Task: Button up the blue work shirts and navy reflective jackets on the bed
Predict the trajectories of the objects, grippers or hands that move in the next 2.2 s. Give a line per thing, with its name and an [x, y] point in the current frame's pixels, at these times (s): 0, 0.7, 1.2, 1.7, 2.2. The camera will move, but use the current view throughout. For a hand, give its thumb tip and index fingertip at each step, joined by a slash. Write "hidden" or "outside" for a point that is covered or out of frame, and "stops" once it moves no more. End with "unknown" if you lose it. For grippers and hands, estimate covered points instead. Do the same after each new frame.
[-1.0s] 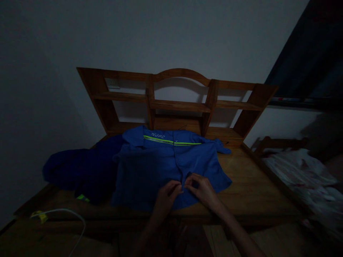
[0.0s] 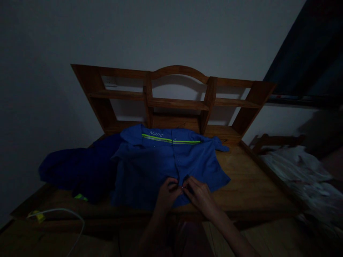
left hand: [182, 188]/[178, 183] [181, 190]/[178, 184] [180, 189]/[177, 185] [182, 188]/[180, 188] [130, 200]/[125, 180]
right hand: [186, 189]/[184, 189] [184, 189]/[184, 188] [184, 187]/[184, 187] [184, 186]/[185, 188] [229, 173]/[230, 168]

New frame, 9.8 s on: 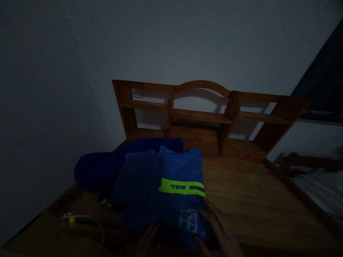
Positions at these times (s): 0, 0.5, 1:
right hand: [200, 235]/[197, 211] [204, 237]/[194, 220] [209, 242]/[201, 224]

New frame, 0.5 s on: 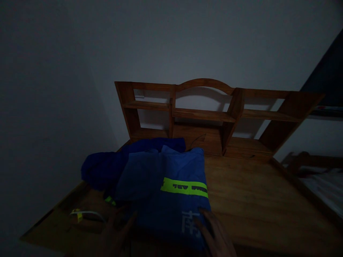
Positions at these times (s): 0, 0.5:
right hand: [205, 237]/[196, 220] [211, 242]/[202, 224]

